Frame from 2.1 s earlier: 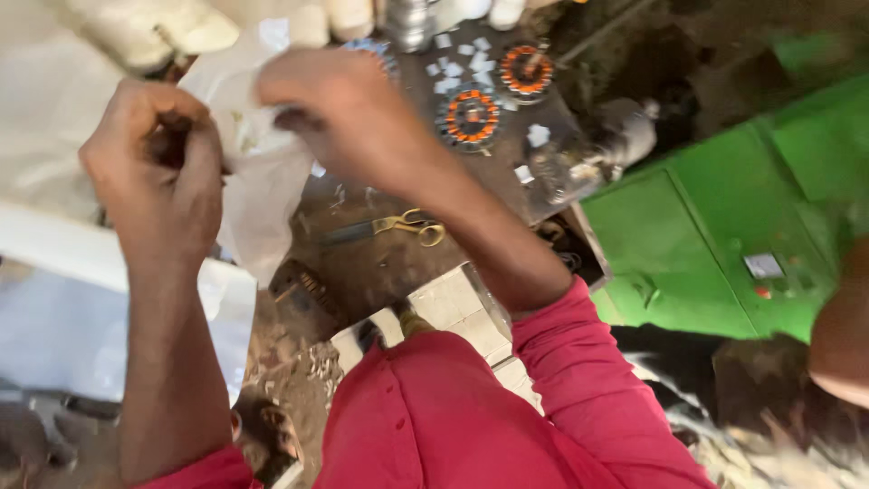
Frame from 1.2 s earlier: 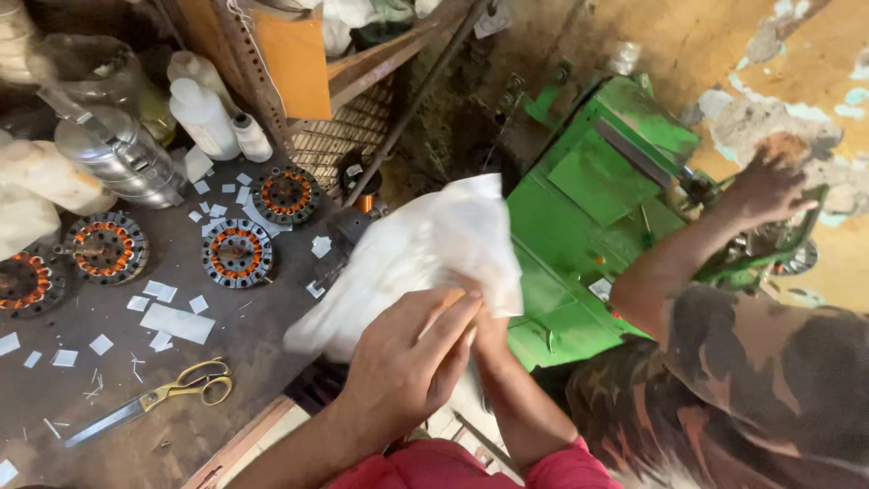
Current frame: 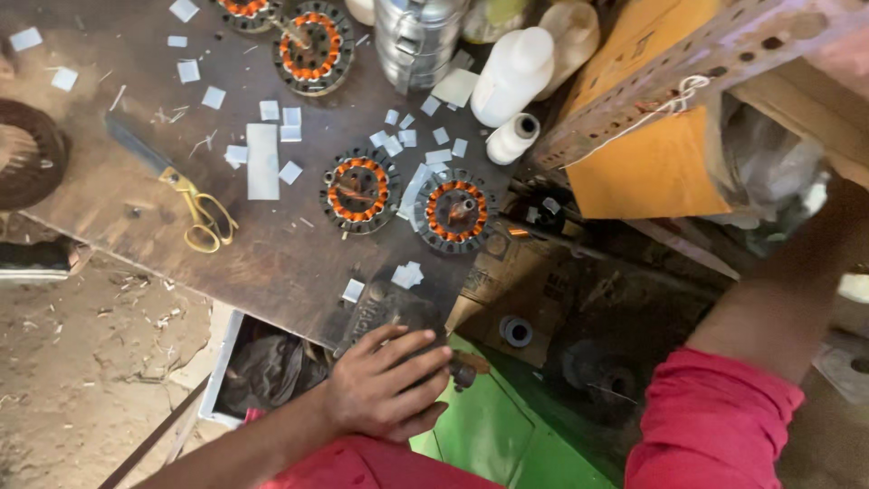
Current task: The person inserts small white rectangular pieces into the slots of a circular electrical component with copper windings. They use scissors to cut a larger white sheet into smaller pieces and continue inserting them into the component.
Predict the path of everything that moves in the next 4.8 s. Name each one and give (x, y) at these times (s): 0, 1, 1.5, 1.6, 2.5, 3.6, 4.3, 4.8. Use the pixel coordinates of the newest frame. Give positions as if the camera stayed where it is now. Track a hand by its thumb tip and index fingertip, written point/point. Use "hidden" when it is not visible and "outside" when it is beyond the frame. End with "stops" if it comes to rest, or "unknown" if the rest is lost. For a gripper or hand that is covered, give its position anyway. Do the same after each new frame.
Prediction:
rusty metal ring housing: (23, 153) (23, 153) (80, 109) (81, 69) (99, 66) stops
round stator with copper windings: (360, 190) (360, 190) (360, 190) (360, 190) (218, 214) (223, 202) (217, 205) (223, 209)
small white insulation piece: hidden hidden hidden hidden hidden hidden (239, 288) (228, 236)
left hand: (440, 399)/(440, 374) outside (47, 127)/(35, 91) (45, 84)/(44, 47) (157, 218)/(166, 170) (199, 193)/(214, 173) (196, 197)/(209, 177) (194, 199)/(201, 177)
right hand: (819, 150)/(822, 152) outside/(26, 184) (191, 239)/(205, 220) (233, 235)/(257, 222) (246, 174)/(247, 182) (334, 256)/(353, 242) (196, 316)/(230, 295) (218, 252)/(226, 243)

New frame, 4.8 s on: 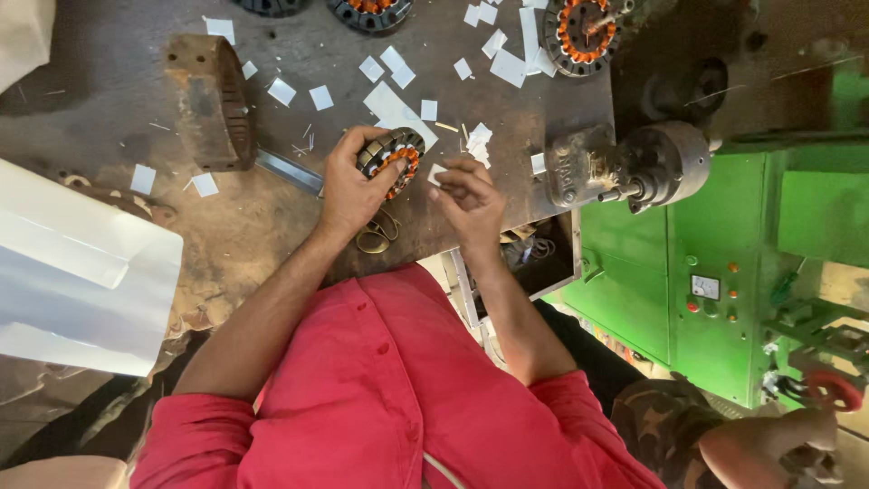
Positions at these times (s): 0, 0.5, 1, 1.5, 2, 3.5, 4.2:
small white insulation piece: (436, 174) (416, 181) hidden hidden hidden hidden hidden
small white insulation piece: hidden hidden hidden (447, 133) (450, 148) (431, 150) hidden
left hand: (399, 162)/(387, 139) (393, 166)/(385, 139) (396, 164)/(384, 141) (383, 144)/(371, 131) (373, 145)/(361, 130) (410, 148)/(402, 109) (407, 134)/(395, 124)
right hand: (439, 193)/(442, 180) (421, 185)/(410, 165) (403, 153)/(404, 152) (455, 140)/(454, 133) (459, 152)/(454, 145) (435, 158)/(438, 148) (445, 132)/(442, 123)

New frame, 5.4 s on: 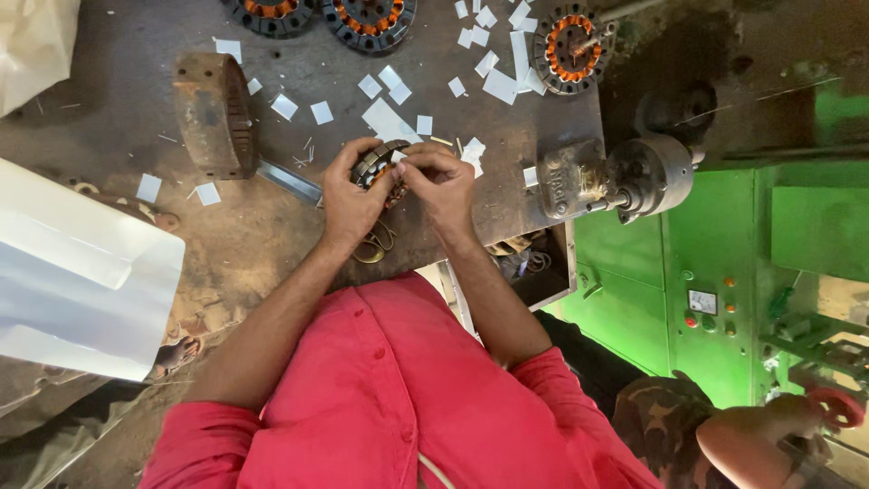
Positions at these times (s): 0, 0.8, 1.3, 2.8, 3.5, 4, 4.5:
right hand: (403, 168)/(404, 161) (453, 249)/(469, 214) (463, 217)/(463, 208) (438, 201)/(441, 192) (440, 159)/(441, 144) (473, 263)/(462, 252) (403, 176)/(405, 172)

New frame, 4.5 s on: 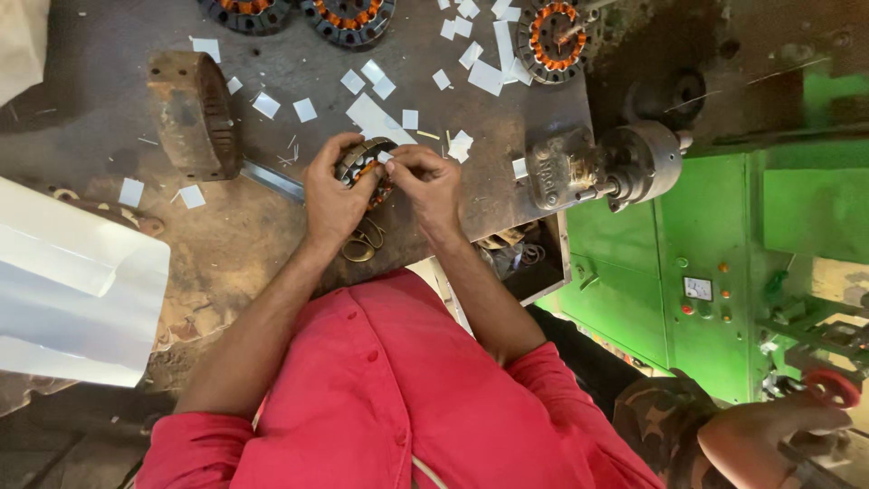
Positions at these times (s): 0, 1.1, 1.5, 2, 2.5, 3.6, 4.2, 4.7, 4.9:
small white insulation piece: hidden (465, 234) (385, 160) hidden hidden hidden hidden hidden hidden
left hand: (379, 164)/(363, 137) (376, 161)/(365, 155) (383, 169)/(365, 141) (377, 160)/(364, 152) stops
right hand: (390, 166)/(391, 162) (475, 241)/(462, 229) (391, 167)/(393, 161) (429, 156)/(431, 146) (450, 263)/(443, 250) (445, 191)/(458, 164) (423, 202)/(424, 194) (385, 160)/(385, 156) (446, 173)/(452, 149)

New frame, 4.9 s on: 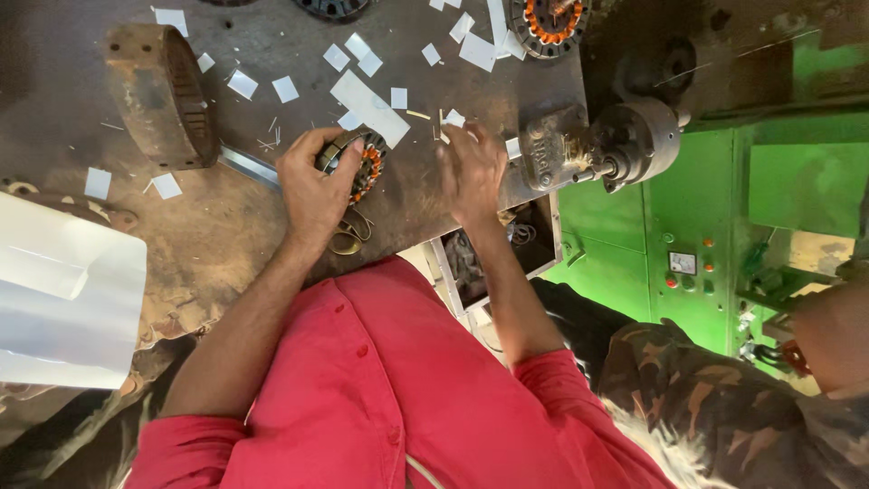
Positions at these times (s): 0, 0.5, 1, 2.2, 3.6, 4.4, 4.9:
round stator with copper windings: (352, 166) (353, 163) (339, 160) (350, 167) (316, 152) (320, 139) (333, 142)
small white insulation piece: (445, 136) (438, 223) (351, 147) hidden hidden hidden hidden
small white insulation piece: hidden hidden hidden hidden hidden (419, 159) (363, 128)
left hand: (356, 144)/(343, 135) (354, 141)/(341, 136) (350, 156)/(331, 131) (362, 156)/(340, 127) (324, 133)/(314, 116) (338, 149)/(312, 121) (348, 138)/(322, 118)
right hand: (432, 157)/(438, 131) (447, 221)/(438, 218) (355, 150)/(355, 148) (378, 157)/(381, 148) unknown

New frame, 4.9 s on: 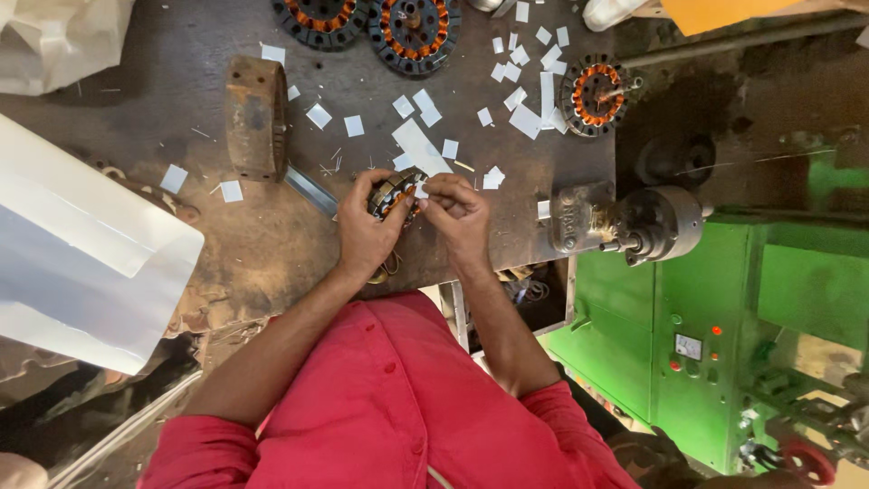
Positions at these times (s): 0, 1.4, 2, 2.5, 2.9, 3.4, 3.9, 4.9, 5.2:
round stator with copper windings: (396, 197) (404, 191) (399, 192) (406, 198) (408, 204) (513, 224) (578, 194) (598, 169) (598, 169)
round stator with copper windings: (595, 95) (595, 95) (595, 95) (595, 95) (595, 95) (595, 95) (591, 112) (405, 204) (424, 202)
left hand: (410, 196)/(393, 177) (411, 190)/(398, 172) (413, 191)/(402, 173) (408, 182)/(397, 173) (409, 209)/(399, 174) (520, 247)/(542, 212) (631, 95)/(612, 89) (398, 165)/(388, 175) (443, 208)/(437, 171)
right hand: (424, 203)/(428, 190) (455, 254)/(457, 244) (414, 191)/(416, 189) (491, 227)/(490, 219) (461, 214)/(458, 207) (513, 211)/(506, 212) (583, 188)/(589, 191) (468, 292)/(475, 266) (484, 279)/(483, 267)

